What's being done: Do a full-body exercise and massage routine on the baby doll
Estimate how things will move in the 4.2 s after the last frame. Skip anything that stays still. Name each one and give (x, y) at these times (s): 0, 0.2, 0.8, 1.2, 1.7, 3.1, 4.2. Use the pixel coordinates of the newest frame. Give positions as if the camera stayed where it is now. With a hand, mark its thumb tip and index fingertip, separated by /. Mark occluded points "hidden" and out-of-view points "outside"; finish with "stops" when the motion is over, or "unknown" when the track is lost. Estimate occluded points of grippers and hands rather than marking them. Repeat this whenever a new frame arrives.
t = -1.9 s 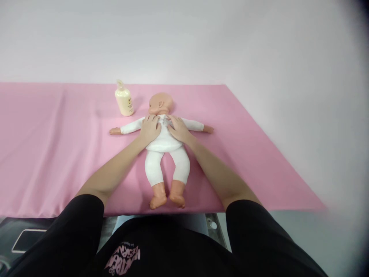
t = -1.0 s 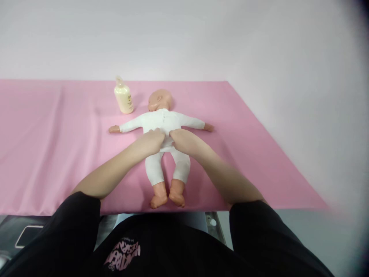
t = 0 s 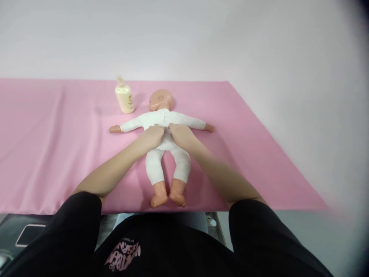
left hand: (158, 137)/(162, 134) (158, 136)/(162, 133) (158, 134)/(161, 128) (159, 127)/(158, 126) (158, 124)/(159, 126) (157, 122)/(159, 117) (157, 133)/(159, 131)
right hand: (174, 131)/(171, 131) (173, 131)/(171, 132) (173, 128)/(169, 128) (173, 126)/(168, 125) (172, 124)/(167, 126) (172, 123)/(166, 118) (172, 133)/(169, 130)

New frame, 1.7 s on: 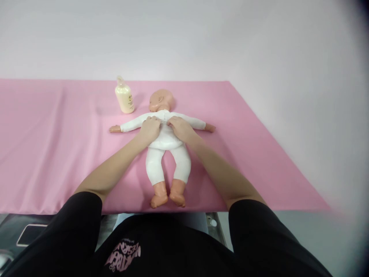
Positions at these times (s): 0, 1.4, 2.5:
left hand: (158, 124)/(159, 126) (157, 122)/(159, 117) (157, 133)/(159, 131)
right hand: (172, 124)/(167, 125) (172, 123)/(166, 118) (172, 133)/(169, 130)

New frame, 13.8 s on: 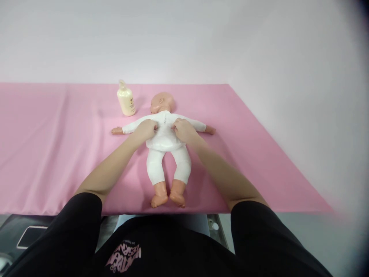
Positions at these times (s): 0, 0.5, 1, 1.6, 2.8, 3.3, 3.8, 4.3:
right hand: (178, 128)/(172, 130) (177, 128)/(171, 128) (176, 124)/(170, 123) stops

